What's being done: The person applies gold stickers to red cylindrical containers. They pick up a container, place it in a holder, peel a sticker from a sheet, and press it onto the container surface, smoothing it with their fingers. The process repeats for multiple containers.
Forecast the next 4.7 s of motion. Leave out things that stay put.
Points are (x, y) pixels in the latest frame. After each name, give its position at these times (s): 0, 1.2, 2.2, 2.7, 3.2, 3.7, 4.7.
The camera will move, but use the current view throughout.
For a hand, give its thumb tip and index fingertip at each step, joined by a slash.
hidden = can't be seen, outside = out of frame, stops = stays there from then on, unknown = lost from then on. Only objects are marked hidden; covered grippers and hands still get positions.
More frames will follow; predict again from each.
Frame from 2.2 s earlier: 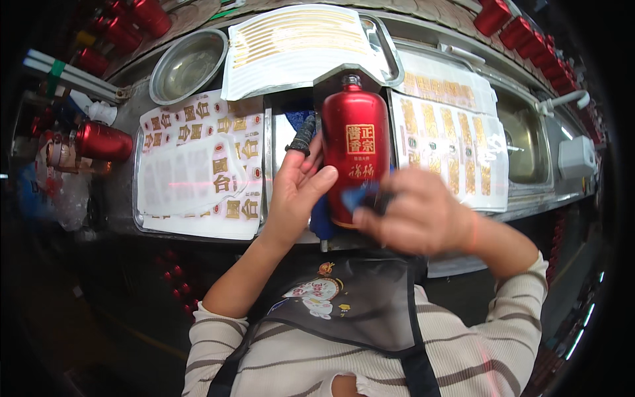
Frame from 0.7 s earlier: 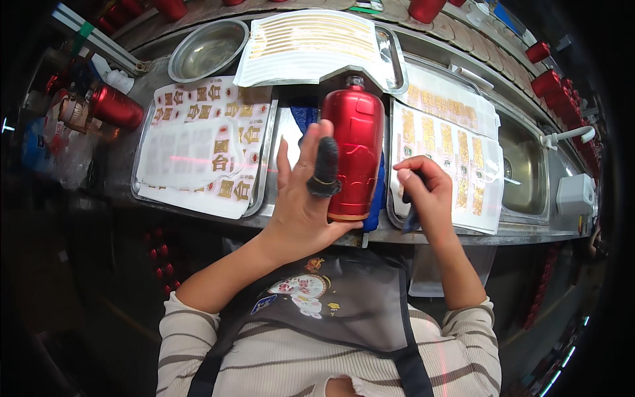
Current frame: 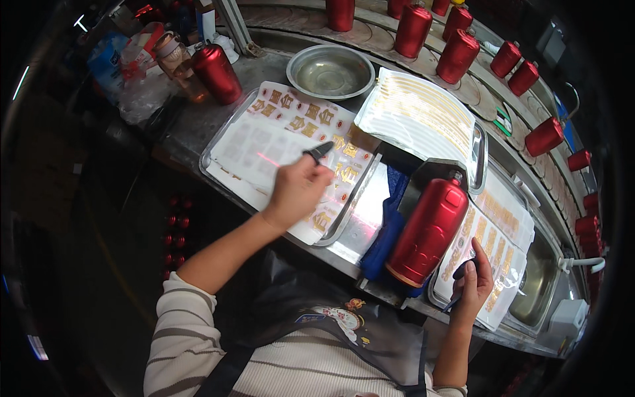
dark blue scraper: (459, 281) (455, 283) (461, 267) (453, 278) (450, 283) (429, 276) (426, 276)
gold Chinese-character sticker: hidden (337, 144) (304, 83) (348, 110) (434, 234) (430, 225) (432, 224)
left hand: (327, 175)/(328, 155) (323, 153)/(318, 142) (300, 70)/(296, 66) (339, 99)/(338, 93) (448, 205)/(456, 195) (454, 195)/(457, 185) (456, 185)/(456, 175)
right hand: (468, 265)/(473, 241) (462, 264)/(464, 248) (458, 258)/(460, 244) (423, 285)/(457, 243) (425, 281)/(454, 238) (434, 241)/(454, 218) (433, 239)/(457, 218)

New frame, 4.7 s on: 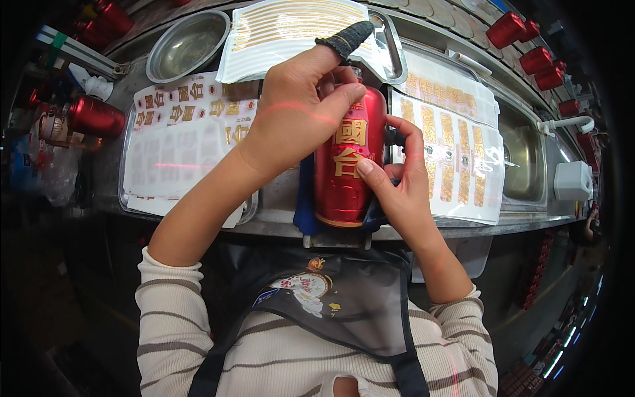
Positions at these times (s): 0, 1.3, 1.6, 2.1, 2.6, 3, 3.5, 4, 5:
dark blue scraper: (375, 206) hidden hidden (390, 171) (382, 170) (384, 170) (385, 167) (384, 161) (385, 189)
left hand: (356, 86)/(350, 74) (351, 167)/(334, 132) (350, 165)/(331, 127) (351, 118)/(338, 109) (348, 96)/(336, 89) (347, 94)/(337, 90) (358, 89)/(340, 90) (348, 95)/(332, 91) (348, 131)/(324, 111)
right hand: (359, 161)/(387, 121) (363, 166)/(360, 110) (361, 160)/(359, 106) (377, 112)/(382, 91) (362, 111)/(375, 96) (362, 111)/(375, 99) (366, 110)/(374, 97) (362, 98)/(375, 94) (364, 136)/(382, 95)

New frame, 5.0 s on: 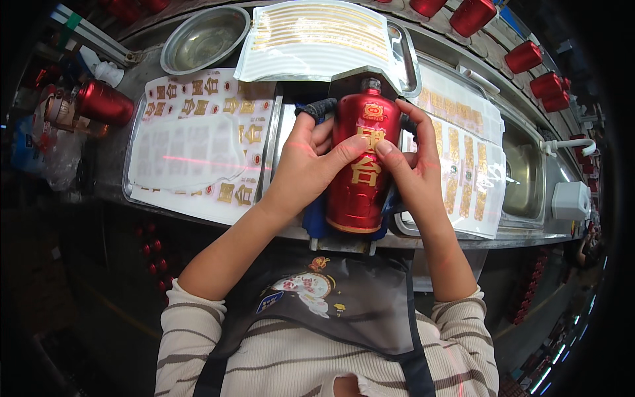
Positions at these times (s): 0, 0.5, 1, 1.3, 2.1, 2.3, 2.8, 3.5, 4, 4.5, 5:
dark blue scraper: (393, 198) (392, 193) (395, 210) (388, 222) (386, 222) (389, 220) (384, 166) (373, 130) (412, 175) (417, 195) (388, 198)
left hand: (365, 141)/(340, 118) (363, 125)/(342, 115) (373, 147)/(339, 128) (357, 164)/(331, 143) (357, 168)/(336, 140) (362, 172)/(337, 144) (371, 184)/(341, 147) (340, 173)/(328, 142) (357, 163)/(341, 122) (359, 212)/(357, 182) (353, 157)/(344, 140)
right hand: (378, 146)/(397, 107) (381, 133)/(397, 103) (389, 154)/(402, 115) (382, 166)/(400, 125) (376, 170)/(400, 125) (382, 162)/(398, 128) (373, 165)/(379, 146) (374, 159)/(375, 151) (411, 163)/(424, 161) (418, 184)/(431, 176) (380, 188)/(398, 177)

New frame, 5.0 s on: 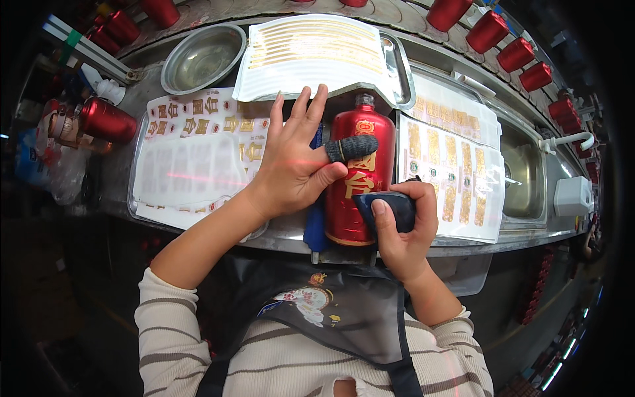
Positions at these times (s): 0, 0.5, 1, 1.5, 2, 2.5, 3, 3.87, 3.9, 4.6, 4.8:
dark blue scraper: (384, 210) (383, 212) (381, 128) (378, 234) (386, 197) (494, 223) (506, 214) (454, 256) (443, 258) (409, 252) (409, 252)
gold dragon strip sticker with green emblem: (480, 187) (480, 187) (480, 187) (480, 187) (480, 187) (480, 187) (488, 171) (377, 276) (367, 268) (352, 210) (353, 210)
left hand: (349, 172)/(340, 155) (352, 134)/(340, 132) (347, 246)/(355, 217) (353, 169)/(343, 138) (352, 183)/(326, 134) (311, 173)/(304, 141) (297, 169)/(294, 140) (362, 256)/(356, 244) (335, 254)/(334, 240) (310, 194)/(306, 185) (312, 194)/(310, 188)
right hand: (376, 201)/(393, 189) (374, 203)/(391, 190) (379, 140)/(382, 138) (366, 240)/(380, 225) (384, 192)/(398, 185) (495, 193)/(511, 194) (497, 184)/(497, 182) (425, 267)/(446, 262) (407, 264)/(427, 261) (382, 207)/(390, 210) (382, 205)/(390, 207)

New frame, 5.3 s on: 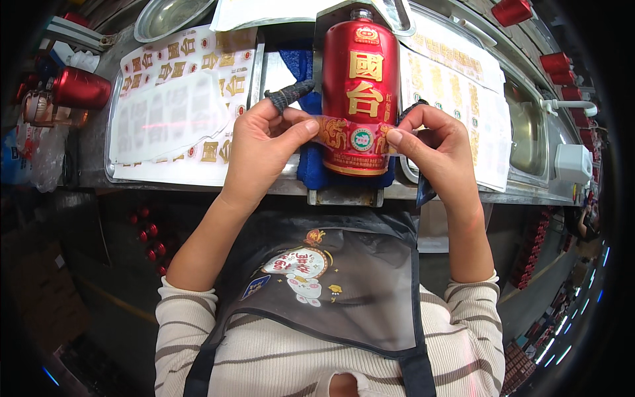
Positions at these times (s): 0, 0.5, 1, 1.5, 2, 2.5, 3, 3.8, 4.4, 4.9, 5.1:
dark blue scraper: (424, 187) (408, 193) (413, 184) (415, 184) (413, 183) (416, 187) (413, 186) (412, 195) (411, 199) (399, 196) (400, 196)
left hand: (312, 123)/(310, 116) (347, 131)/(328, 83) (346, 134)/(330, 83) (339, 130)/(329, 85) (331, 117)/(332, 88) (341, 142)/(328, 97) (345, 145)/(334, 104) (339, 151)/(330, 95) (342, 156)/(327, 102) (356, 147)/(333, 107) (353, 140)/(333, 100)
right hand: (387, 133)/(397, 136) (381, 137)/(398, 110) (387, 135)/(397, 106) (389, 137)/(397, 106) (386, 134)/(397, 106) (388, 135)/(396, 104) (390, 132)/(396, 103) (385, 152)/(399, 106) (379, 155)/(397, 110) (368, 134)/(398, 104) (373, 131)/(398, 106)

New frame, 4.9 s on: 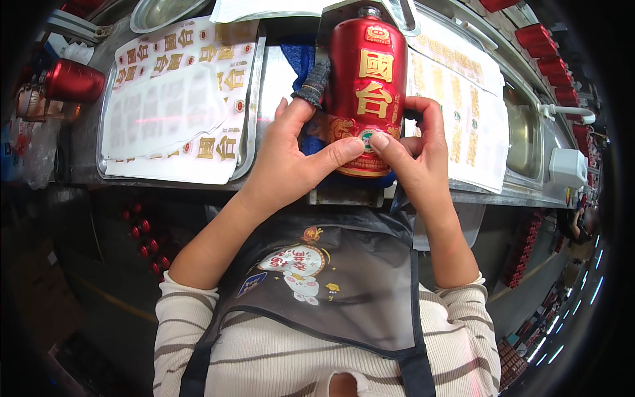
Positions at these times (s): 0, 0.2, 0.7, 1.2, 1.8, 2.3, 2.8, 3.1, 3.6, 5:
red bottle: (366, 94) (366, 94) (365, 94) (362, 94) (361, 93) (360, 92) (364, 94) (369, 96) (365, 94) (351, 92)
dark blue scraper: (400, 197) (400, 197) (410, 196) (411, 192) (393, 228) (428, 175) (401, 145) (378, 200) (388, 179) (402, 161)
left hand: (358, 147)/(335, 105) (357, 140)/(335, 97) (376, 131)/(346, 96) (373, 144)/(337, 105) (377, 142)/(340, 101) (362, 174)/(329, 87) (350, 182)/(330, 101) (352, 167)/(336, 118) (352, 165)/(349, 96) (346, 182)/(319, 106)
right hand: (371, 134)/(401, 104) (376, 131)/(401, 106) (390, 135)/(401, 104) (389, 137)/(395, 103) (387, 173)/(392, 132) (441, 138)/(425, 123) (394, 143)/(396, 116) (393, 211)/(377, 202) (388, 200)/(378, 185) (401, 144)/(402, 138)

